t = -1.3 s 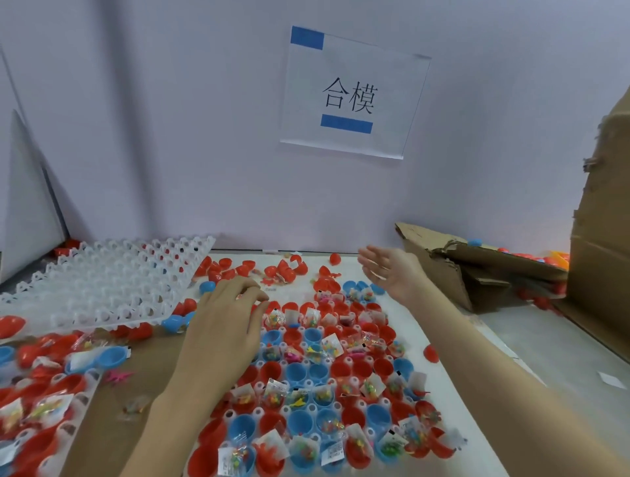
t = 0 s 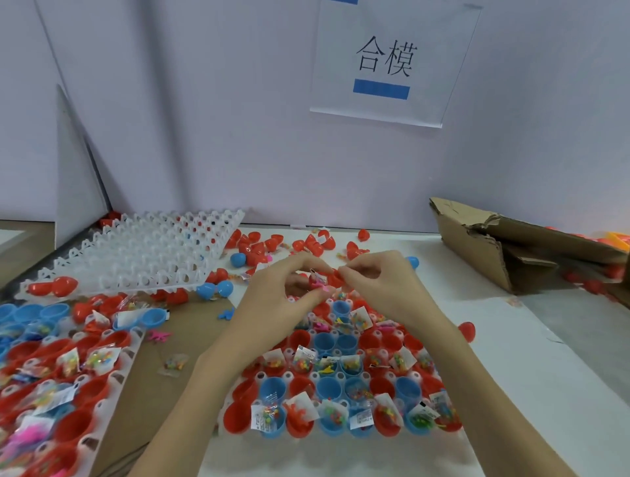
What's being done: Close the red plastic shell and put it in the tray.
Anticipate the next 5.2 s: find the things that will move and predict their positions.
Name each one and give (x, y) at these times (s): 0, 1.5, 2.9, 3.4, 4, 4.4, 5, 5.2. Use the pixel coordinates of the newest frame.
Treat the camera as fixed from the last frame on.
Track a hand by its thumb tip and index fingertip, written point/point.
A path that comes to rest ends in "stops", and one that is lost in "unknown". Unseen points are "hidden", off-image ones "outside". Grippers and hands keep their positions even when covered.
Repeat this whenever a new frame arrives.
red plastic egg shell: (332, 278) (336, 270) (326, 267) (341, 274) (329, 262) (328, 260) (329, 267) (338, 274)
left hand: (332, 289)/(334, 269) (321, 273)/(327, 261) (329, 280)/(325, 253) (332, 290)/(332, 258) (336, 276)/(330, 245) (333, 274)/(328, 240) (331, 279)/(325, 249) (327, 288)/(330, 259)
right hand: (342, 267)/(334, 271) (344, 263)/(341, 253) (317, 281)/(328, 247) (324, 278)/(334, 256) (351, 259)/(348, 249) (343, 262)/(342, 252) (312, 283)/(330, 259) (324, 282)/(337, 271)

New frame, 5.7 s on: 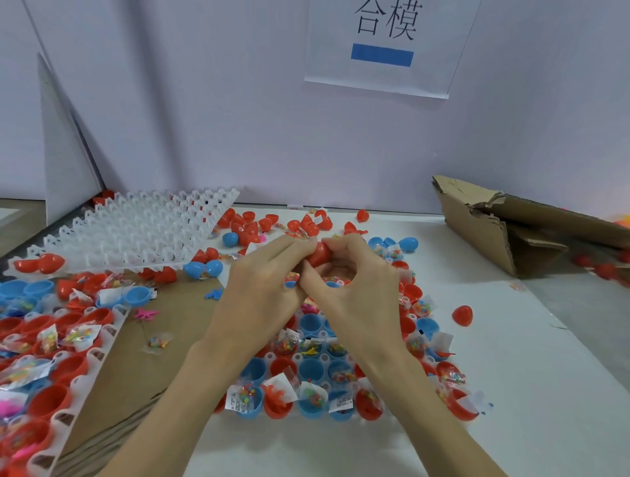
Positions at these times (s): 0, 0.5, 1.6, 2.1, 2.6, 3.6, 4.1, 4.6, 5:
red plastic egg shell: (318, 254) (324, 256) (306, 244) (379, 200) hidden hidden hidden hidden hidden
red plastic egg shell: hidden hidden hidden (359, 244) (359, 244) (340, 221) (321, 243) (311, 250) (311, 249)
left hand: (312, 270)/(314, 244) (304, 269)/(318, 241) (308, 259)/(305, 220) (323, 261)/(304, 200) (314, 260)/(312, 239) (317, 268)/(310, 225) (312, 256)/(310, 241) (316, 255)/(317, 244) (315, 257)/(318, 248)
right hand: (298, 263)/(313, 246) (305, 261)/(319, 252) (314, 249)/(309, 234) (379, 199)/(362, 204) (440, 192)/(428, 189) (352, 217)/(352, 221) (344, 241)/(342, 238) (334, 245)/(331, 238) (332, 243)/(333, 235)

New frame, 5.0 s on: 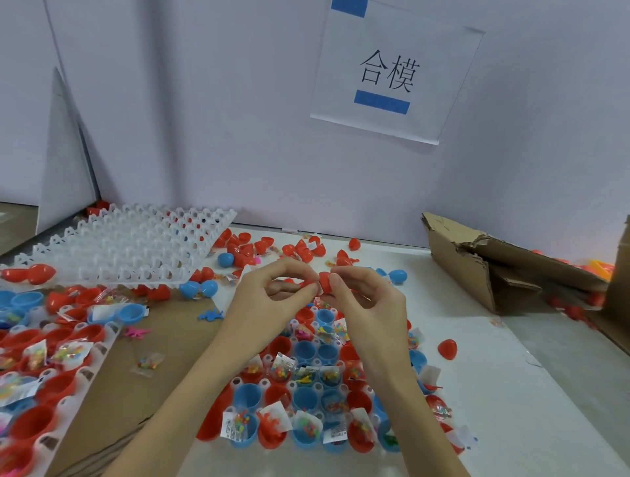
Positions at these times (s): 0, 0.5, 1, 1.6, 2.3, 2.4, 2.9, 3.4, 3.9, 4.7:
left hand: (315, 286)/(319, 278) (304, 268)/(306, 264) (318, 286)/(317, 270) (318, 279)/(322, 261) (316, 291)/(321, 266) (313, 299)/(324, 272) (314, 299)/(323, 269) (315, 301)/(325, 264) (319, 296)/(319, 246) (292, 286)/(294, 283)
right hand: (333, 274)/(333, 266) (324, 275)/(325, 263) (333, 269)/(330, 262) (336, 271)/(333, 263) (299, 288)/(309, 266) (302, 290)/(306, 270) (305, 289)/(311, 256) (305, 288)/(305, 269) (317, 279)/(320, 263) (395, 266)/(381, 260)

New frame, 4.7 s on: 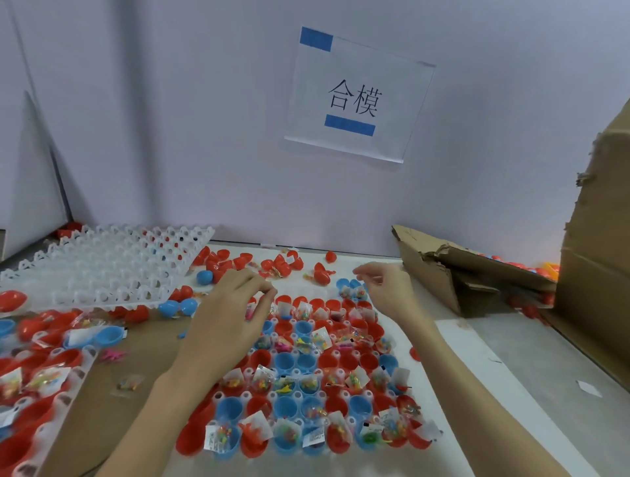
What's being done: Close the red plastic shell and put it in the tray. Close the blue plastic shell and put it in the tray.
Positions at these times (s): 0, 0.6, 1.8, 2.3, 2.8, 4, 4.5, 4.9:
blue plastic egg shell: (344, 287) (343, 278) (294, 299) (277, 296) (280, 293) (290, 308) (286, 310) (291, 306)
left hand: (270, 300)/(272, 297) (270, 302)/(271, 300) (287, 290)/(285, 294) (287, 291)/(282, 297) (286, 296)/(281, 299) (303, 316)/(301, 305) (296, 315)/(294, 306) (303, 317)/(298, 293)
right hand: (367, 277)/(354, 271) (347, 266)/(348, 268) (367, 291)/(357, 290) (369, 274)/(356, 268) (353, 290)/(349, 290) (319, 319)/(297, 301) (291, 303)/(289, 298) (303, 301)/(302, 293)

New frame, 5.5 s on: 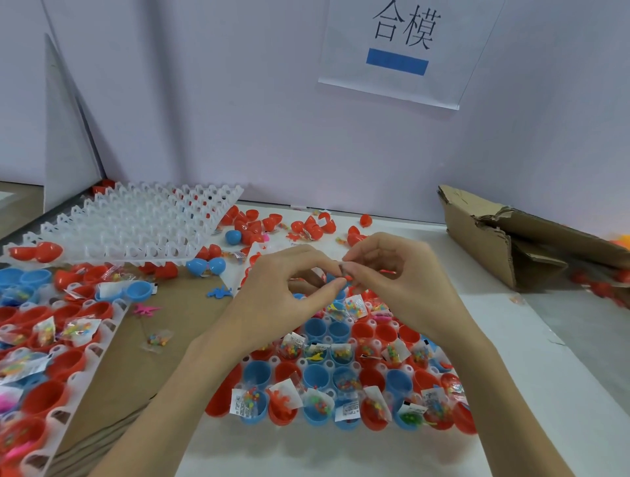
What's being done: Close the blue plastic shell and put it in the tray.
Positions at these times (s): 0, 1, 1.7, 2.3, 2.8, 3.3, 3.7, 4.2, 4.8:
blue plastic egg shell: (336, 280) (334, 272) (341, 256) (329, 253) (333, 249) (336, 250) (330, 249) (329, 255) (333, 259)
left hand: (340, 281)/(344, 274) (335, 273)/(338, 267) (333, 262)/(330, 253) (319, 253)/(317, 242) (319, 253)/(321, 245) (322, 249)/(325, 237) (326, 252)/(324, 235) (328, 257)/(326, 238) (334, 256)/(322, 255)
right hand: (347, 266)/(347, 259) (349, 260)/(338, 248) (365, 236)/(362, 220) (338, 259)/(327, 231) (332, 258)/(334, 234) (330, 259)/(341, 242) (335, 260)/(343, 237) (344, 262)/(339, 228) (316, 277)/(323, 243)

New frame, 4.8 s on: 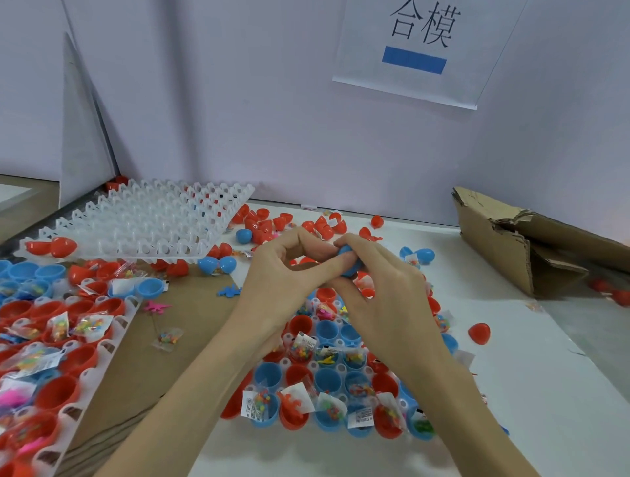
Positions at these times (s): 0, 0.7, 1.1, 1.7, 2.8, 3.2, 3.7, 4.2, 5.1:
closed blue plastic egg: (425, 256) (425, 256) (425, 256) (425, 256) (425, 256) (429, 255) (527, 210) hidden hidden
blue plastic egg shell: (408, 256) (408, 256) (408, 256) (408, 256) (408, 256) (408, 256) (408, 256) (411, 259) (371, 269)
left hand: (349, 257)/(337, 256) (333, 248)/(337, 241) (338, 247)/(340, 249) (342, 248)/(342, 256) (293, 222)/(312, 250) (291, 220)/(308, 248) (285, 222)/(305, 249) (289, 224)/(306, 251) (373, 299)/(364, 255)
right hand: (330, 278)/(337, 244) (330, 271)/(335, 232) (327, 273)/(333, 229) (330, 272)/(334, 235) (454, 247)/(434, 236) (430, 260)/(423, 246) (463, 211)/(457, 202) (416, 243)/(413, 244) (376, 253)/(373, 250)

